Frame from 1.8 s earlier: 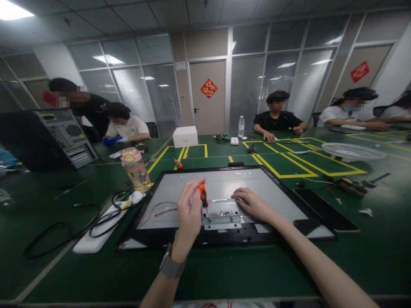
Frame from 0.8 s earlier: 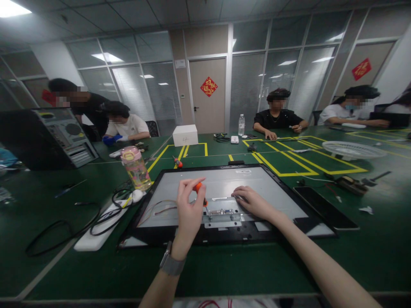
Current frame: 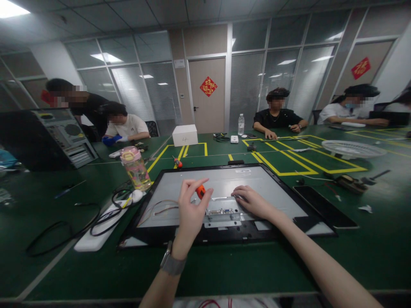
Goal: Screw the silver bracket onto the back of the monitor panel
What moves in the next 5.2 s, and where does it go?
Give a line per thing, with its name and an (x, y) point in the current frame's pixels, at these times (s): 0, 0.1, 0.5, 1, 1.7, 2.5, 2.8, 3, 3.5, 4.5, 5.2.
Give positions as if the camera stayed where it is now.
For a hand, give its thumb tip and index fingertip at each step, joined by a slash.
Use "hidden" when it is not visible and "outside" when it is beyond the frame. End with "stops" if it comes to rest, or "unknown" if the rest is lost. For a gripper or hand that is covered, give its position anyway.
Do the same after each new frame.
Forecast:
left hand: (209, 189)/(208, 180) (204, 189)/(207, 179) (204, 189)/(207, 181) (200, 187)/(205, 176) stops

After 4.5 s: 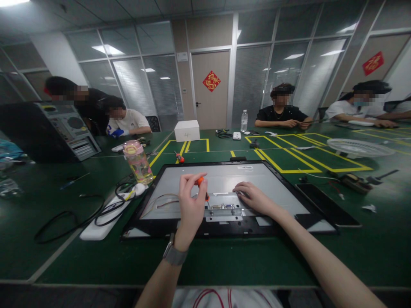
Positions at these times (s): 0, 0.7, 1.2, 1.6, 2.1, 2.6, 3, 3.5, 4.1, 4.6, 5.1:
orange and black screwdriver: (206, 195) (206, 194) (207, 194) (215, 190) (220, 193) (225, 196) (232, 195) (224, 195) stops
left hand: (202, 180)/(206, 175) (201, 180)/(205, 173) (207, 182)/(209, 174) (208, 181)/(204, 173) (216, 186)/(215, 176) (222, 191)/(226, 181) (230, 184)/(244, 178) (221, 183)/(226, 179) (221, 184)/(225, 176) stops

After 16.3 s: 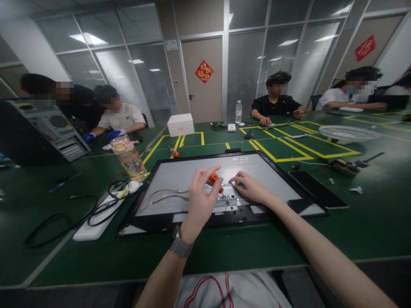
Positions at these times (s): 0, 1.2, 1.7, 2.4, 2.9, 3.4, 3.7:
left hand: (219, 179)/(221, 168) (216, 180)/(216, 161) (213, 178)/(216, 162) (211, 177)/(217, 163) (211, 177)/(218, 166) (216, 178)/(221, 171) (210, 177)/(218, 167)

